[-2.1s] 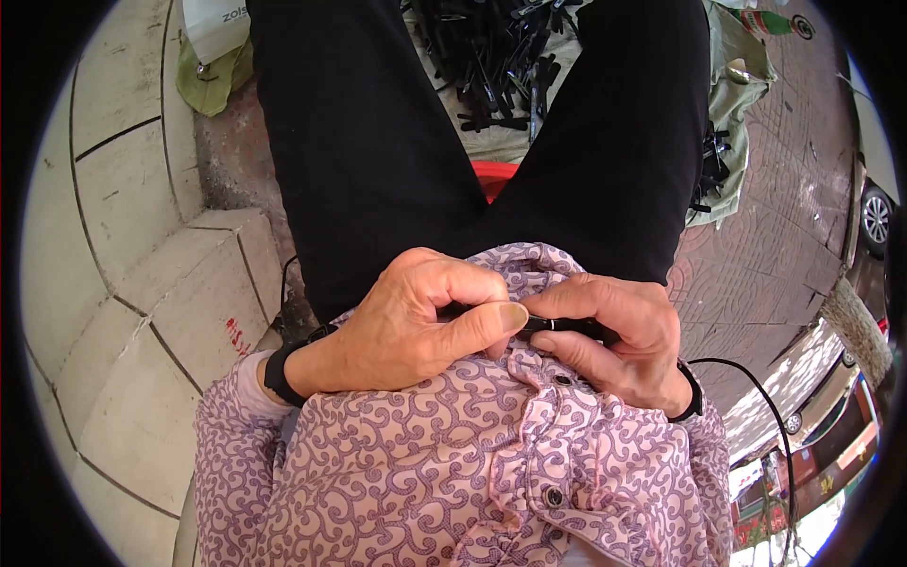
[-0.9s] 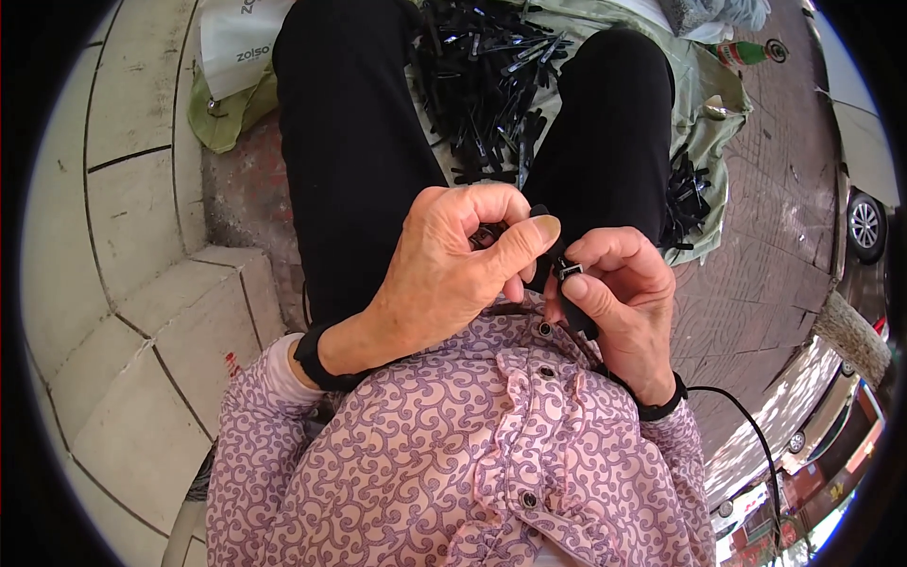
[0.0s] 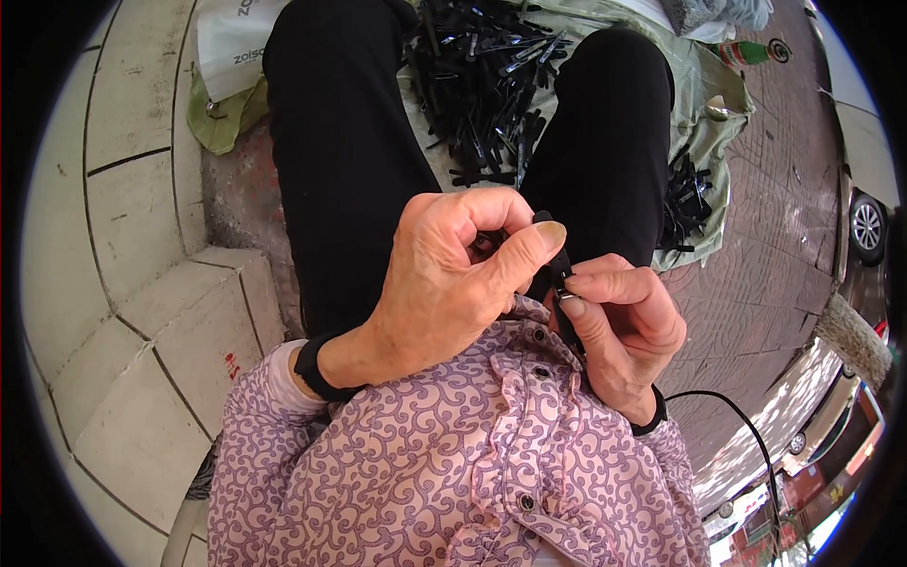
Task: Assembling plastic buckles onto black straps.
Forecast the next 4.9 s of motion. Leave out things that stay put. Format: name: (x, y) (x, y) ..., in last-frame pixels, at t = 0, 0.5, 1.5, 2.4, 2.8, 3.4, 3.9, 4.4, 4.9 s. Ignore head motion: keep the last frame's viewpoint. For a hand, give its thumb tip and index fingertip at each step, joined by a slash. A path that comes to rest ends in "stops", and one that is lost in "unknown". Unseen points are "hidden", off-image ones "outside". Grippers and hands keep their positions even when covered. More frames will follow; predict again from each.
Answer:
black strap with metal buckle: (561, 281) (564, 290) (564, 295) (546, 273) (558, 291) (532, 257) (539, 266) (501, 312) (510, 224)
handful of metal buckles: (486, 244) (495, 247) hidden hidden hidden hidden hidden hidden (468, 260)
left hand: (557, 225)/(532, 263) (558, 242)/(534, 263) (551, 274)/(544, 266) (543, 277)/(534, 255) (542, 263)/(535, 244) (523, 218)/(524, 205) (545, 298)/(539, 304) (456, 293)/(429, 323) (541, 265)/(562, 230)
right hand: (559, 300)/(574, 288) (564, 305)/(583, 291) (567, 290)/(575, 279) (552, 273)/(561, 247) (558, 261)/(562, 255) (557, 255)/(540, 226) (556, 286)/(554, 241) (542, 341)/(558, 308) (550, 275)/(581, 253)

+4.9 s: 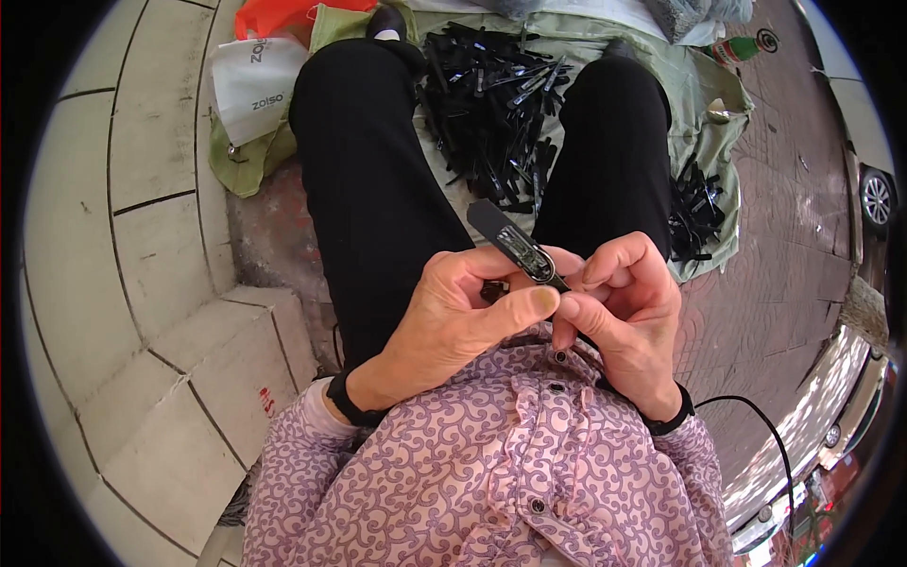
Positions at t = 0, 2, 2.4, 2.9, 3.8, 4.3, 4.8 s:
black strap with metal buckle: (527, 255) (566, 269) (542, 272) (539, 290) (531, 284) (550, 276) (564, 279)
left hand: (556, 290)/(574, 256) (542, 291)/(538, 287) (556, 310)/(544, 303) (561, 333)/(548, 323) (556, 331)/(544, 324) (550, 320)/(525, 337) (554, 316)/(538, 318)
right hand: (566, 298)/(593, 275) (580, 270)/(583, 275) (572, 278)/(558, 268) (566, 299)/(566, 289) (556, 292)/(550, 280) (575, 257)/(572, 258) (592, 253)/(592, 257)

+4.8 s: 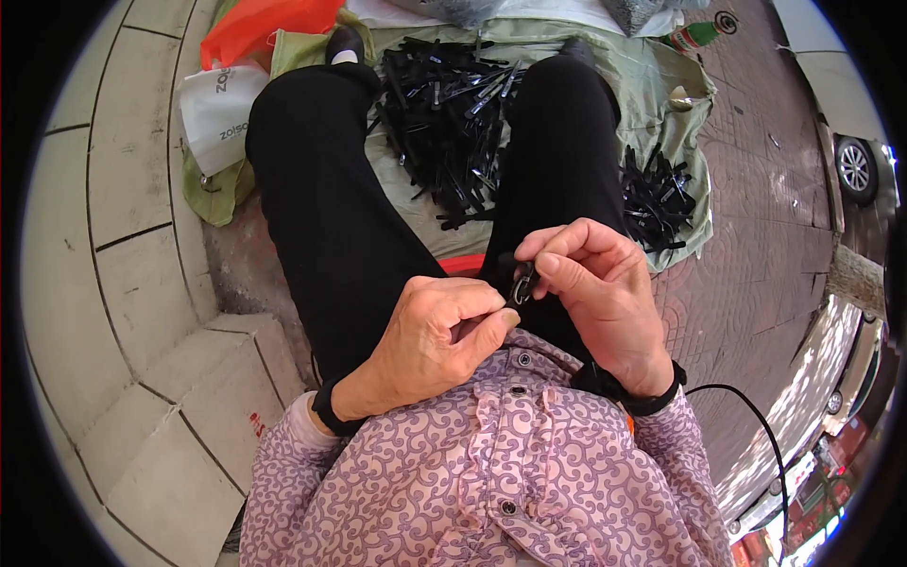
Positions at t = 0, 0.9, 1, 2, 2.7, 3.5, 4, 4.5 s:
black strap: hidden hidden hidden hidden (623, 229) (515, 307) (534, 252) (529, 237)
small metal buckle: hidden hidden hidden hidden hidden hidden (474, 246) (500, 249)
handful of metal buckles: hidden (418, 282) (419, 280) (428, 255) (502, 271) (478, 257) (465, 250) hidden
left hand: (513, 321)/(497, 324) (416, 259)/(437, 262) (416, 263)/(437, 265) (424, 245)/(442, 246) (496, 241)/(525, 255) (476, 268)/(502, 294) (468, 237)/(497, 227) (483, 240)/(492, 230)
right hand: (543, 256)/(544, 259) (561, 193)/(560, 192) (550, 190)/(550, 188) (534, 204)/(536, 202) (620, 242)/(617, 222) (539, 331)/(520, 302) (543, 263)/(544, 259) (532, 250)/(529, 238)

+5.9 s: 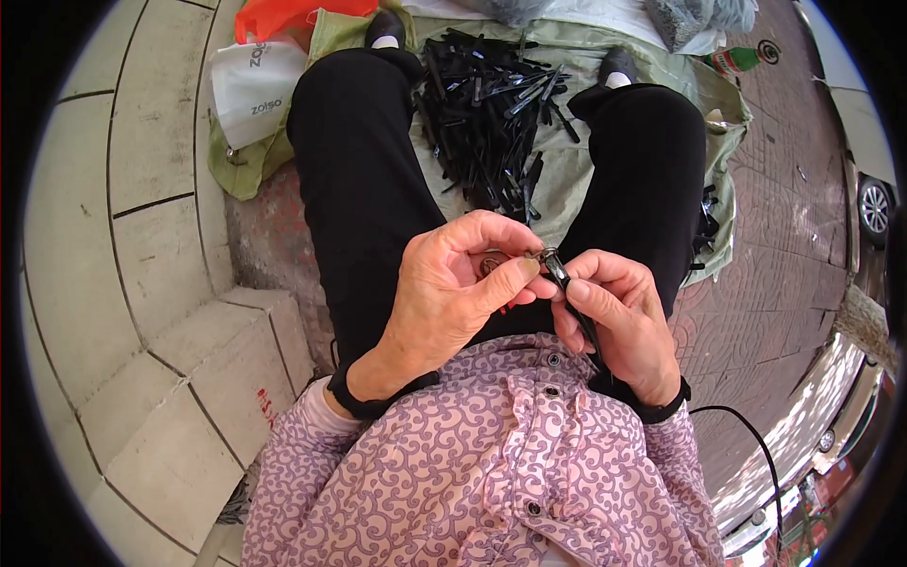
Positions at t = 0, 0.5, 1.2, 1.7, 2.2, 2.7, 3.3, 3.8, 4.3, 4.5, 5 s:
black strap: (567, 288) (567, 288) (564, 278) (561, 280) (555, 350) (542, 392) (537, 408) (536, 397) (584, 336) stops
small metal buckle: (548, 259) (548, 253) (549, 250) (565, 283) (549, 349) (532, 393) (531, 407) (534, 396) (583, 329) (578, 325) (586, 331)
handful of metal buckles: (489, 266) (487, 255) (492, 250) (497, 267) hidden hidden hidden hidden (480, 313) (502, 299) (504, 299)
left hand: (532, 260)/(532, 241) (528, 259)/(528, 238) (531, 258)/(532, 238) (543, 287)/(541, 257) (526, 336)/(493, 347) (516, 389)/(489, 400) (513, 402)/(485, 418) (517, 389)/(486, 413) (536, 322)/(551, 294) (566, 304)/(554, 303) (571, 294)/(532, 316)
right hand: (576, 280)/(560, 288) (578, 268)/(555, 291) (572, 268)/(552, 283) (559, 300)/(559, 259) (532, 367)/(539, 338) (516, 409)/(528, 384) (523, 419)/(534, 400) (529, 414)/(539, 389) (607, 318)/(572, 311) (604, 314)/(577, 302) (584, 341)/(588, 319)

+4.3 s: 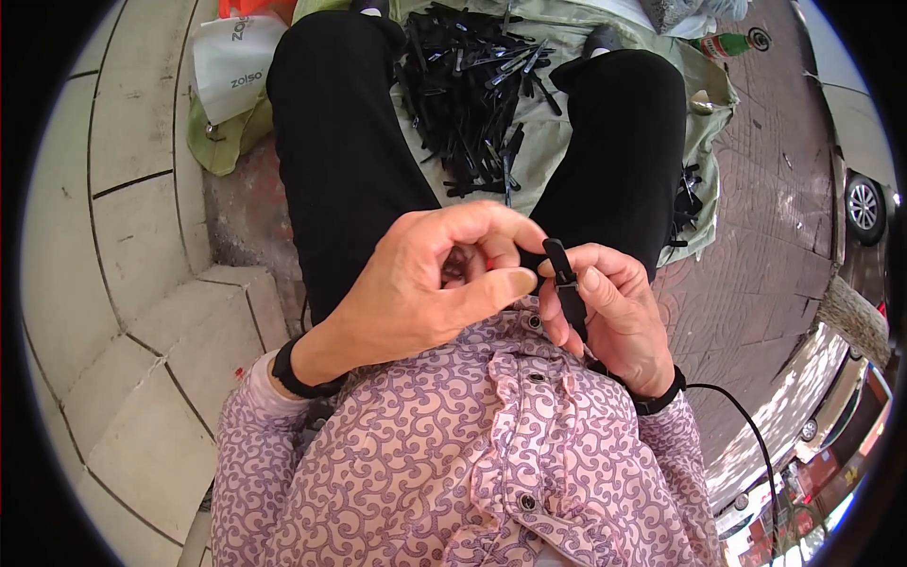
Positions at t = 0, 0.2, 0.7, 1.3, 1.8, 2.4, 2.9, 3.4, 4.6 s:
handful of metal buckles: (455, 264) (478, 250) (480, 248) hidden hidden hidden hidden hidden (481, 240)
left hand: (515, 273)/(530, 244) (547, 254)/(534, 255) (552, 243)/(511, 267) (554, 243)/(517, 274) (556, 249)/(513, 271) (550, 265)/(524, 271) (543, 233)/(508, 269) (551, 238)/(509, 261) (549, 243)/(517, 260)
right hand: (591, 270)/(553, 265) (587, 266)/(559, 255) (566, 295)/(570, 272) (554, 311)/(571, 292) (561, 305)/(576, 286) (553, 292)/(563, 280) (557, 293)/(567, 269) (556, 305)/(572, 278) (563, 293)/(574, 266)

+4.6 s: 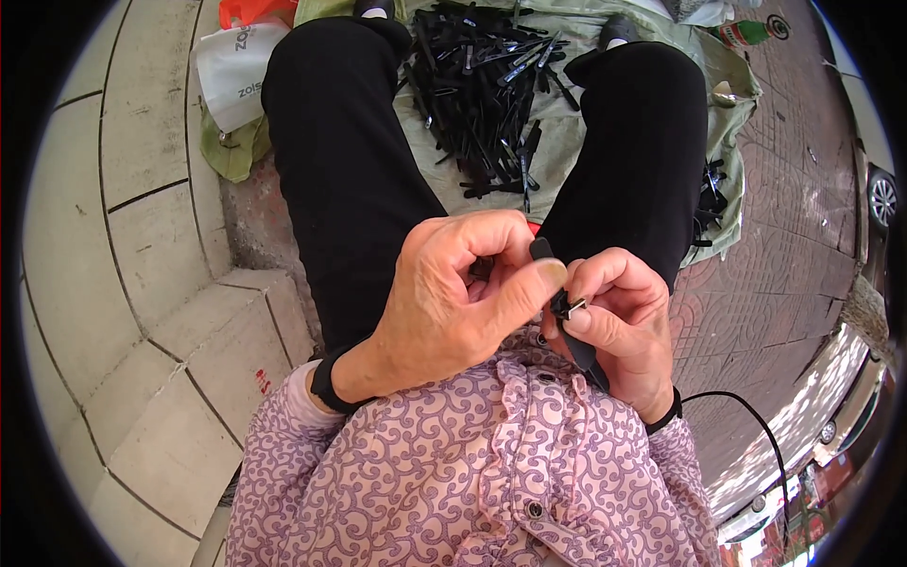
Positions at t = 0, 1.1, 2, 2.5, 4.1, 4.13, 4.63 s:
black strap: (565, 312) (564, 313) (568, 326) (572, 318) (537, 290) (532, 289) (512, 289)
small metal buckle: (577, 306) (572, 325) (578, 323) (585, 313) hidden hidden hidden
left hand: (551, 270)/(517, 288) (563, 268)/(534, 278) (570, 273)/(520, 284) (571, 261)/(527, 273) (548, 304)/(513, 296) (548, 305)/(511, 295) (523, 305)/(488, 292)
right hand: (566, 323)/(578, 294) (561, 334)/(579, 319) (564, 335)/(578, 318) (569, 321)/(577, 303) (545, 295)/(551, 290) (542, 292)/(548, 287) (525, 294)/(533, 294)

